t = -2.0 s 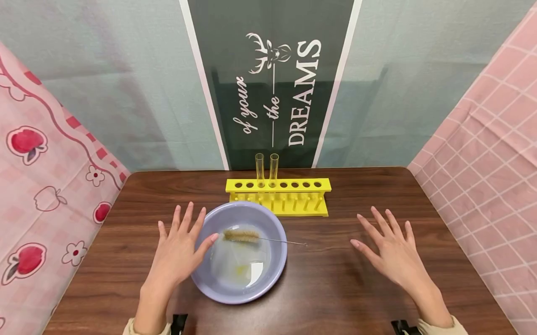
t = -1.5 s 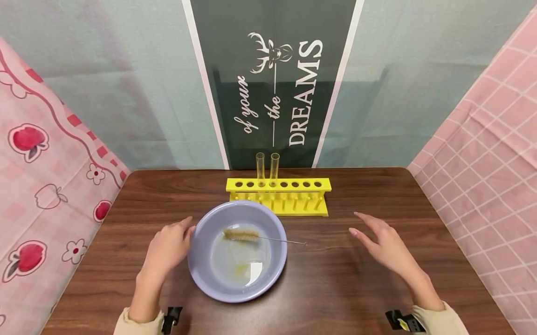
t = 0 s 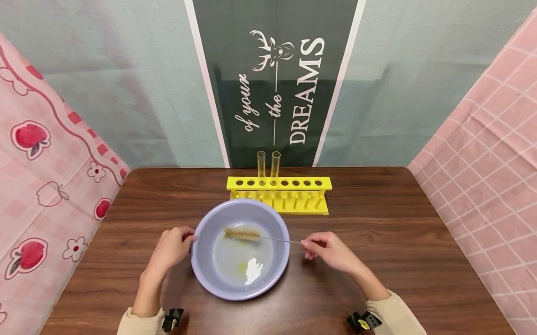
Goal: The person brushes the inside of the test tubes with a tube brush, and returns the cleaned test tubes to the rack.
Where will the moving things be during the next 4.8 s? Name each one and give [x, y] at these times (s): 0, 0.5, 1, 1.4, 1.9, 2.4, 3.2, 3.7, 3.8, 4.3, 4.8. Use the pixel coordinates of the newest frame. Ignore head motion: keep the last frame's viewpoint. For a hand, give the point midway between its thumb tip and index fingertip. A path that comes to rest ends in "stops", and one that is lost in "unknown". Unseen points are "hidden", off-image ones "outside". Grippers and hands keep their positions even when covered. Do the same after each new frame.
lavender plastic basin: [240, 248] [252, 250] [273, 250] [285, 250] stops
wire-handled tube brush: [256, 235] [265, 235] [282, 233] [292, 232] stops
left hand: [198, 239] [209, 245] [231, 247] [243, 246] [246, 241] [244, 206] [264, 172] [268, 174] [269, 174] [269, 173] [265, 165]
right hand: [308, 250] [322, 244] [342, 236] [353, 231] stops

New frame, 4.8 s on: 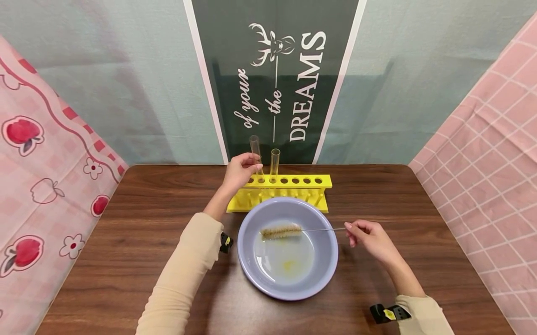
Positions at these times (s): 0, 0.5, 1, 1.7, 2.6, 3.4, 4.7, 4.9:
wire-handled tube brush: [295, 231] [295, 231] [295, 230] [295, 231] [298, 233] [309, 213] [305, 219] [306, 220]
clear glass test tube: [258, 162] [254, 157] [245, 148] [232, 166] [220, 201] [216, 221] [224, 224] [225, 225]
left hand: [265, 163] [262, 155] [253, 146] [240, 165] [230, 206] [231, 223] [240, 226] [242, 226]

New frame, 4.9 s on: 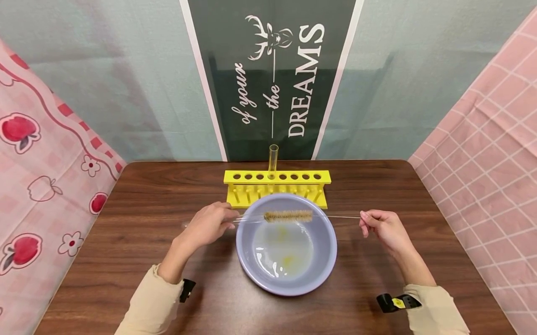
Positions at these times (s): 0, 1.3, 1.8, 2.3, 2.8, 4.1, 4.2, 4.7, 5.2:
wire-handled tube brush: [305, 216] [290, 215] [285, 213] [259, 220] [257, 218] [263, 217] stops
clear glass test tube: [223, 221] [235, 219] [241, 217] [259, 220] [259, 218] [267, 217] stops
left hand: [240, 223] [252, 221] [258, 222] [276, 226] [274, 224] [259, 222] stops
right hand: [368, 220] [355, 220] [350, 218] [323, 224] [319, 223] [325, 221] stops

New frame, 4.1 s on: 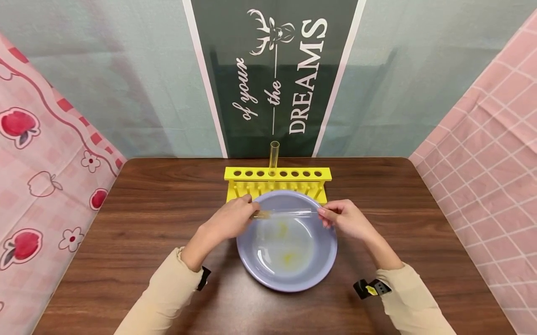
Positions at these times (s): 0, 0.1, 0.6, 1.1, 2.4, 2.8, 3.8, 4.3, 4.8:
wire-handled tube brush: [263, 214] [263, 214] [261, 213] [263, 216] [268, 218] [268, 217] [273, 217] stops
right hand: [326, 218] [325, 218] [324, 219] [327, 221] [330, 223] [328, 220] [338, 219] [338, 222] [337, 225]

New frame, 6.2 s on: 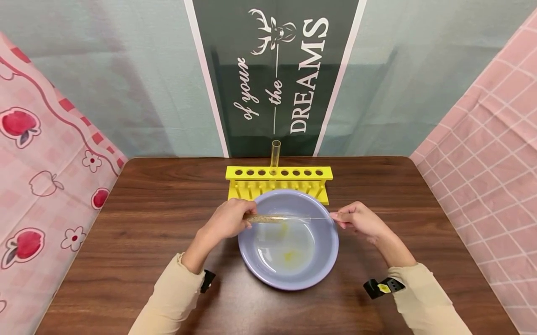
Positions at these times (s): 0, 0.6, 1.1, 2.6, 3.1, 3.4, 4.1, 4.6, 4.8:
wire-handled tube brush: [276, 220] [278, 219] [276, 220] [283, 218] [284, 218] [283, 219] [285, 220] stops
clear glass test tube: [264, 220] [263, 218] [255, 220] [257, 219] [255, 218] [254, 220] stops
left hand: [257, 224] [256, 223] [251, 225] [251, 224] [249, 225] [247, 226] [244, 226] stops
right hand: [343, 224] [347, 223] [346, 227] [355, 221] [351, 225] [351, 229] [351, 228] [358, 223] [360, 222]

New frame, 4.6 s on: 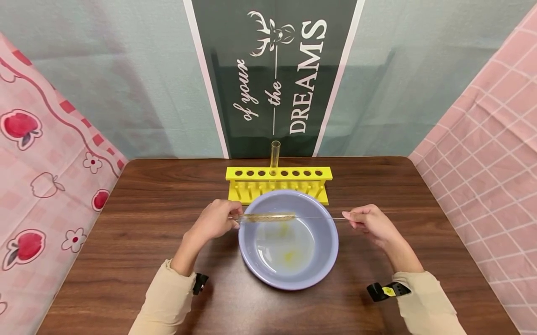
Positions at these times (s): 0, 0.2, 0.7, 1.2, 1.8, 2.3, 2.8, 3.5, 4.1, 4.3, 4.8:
left hand: [244, 224] [243, 223] [238, 219] [234, 217] [236, 216] [237, 214] [235, 216] stops
right hand: [357, 223] [360, 221] [353, 220] [346, 220] [356, 216] [361, 210] [355, 216] [354, 219] [361, 215] stops

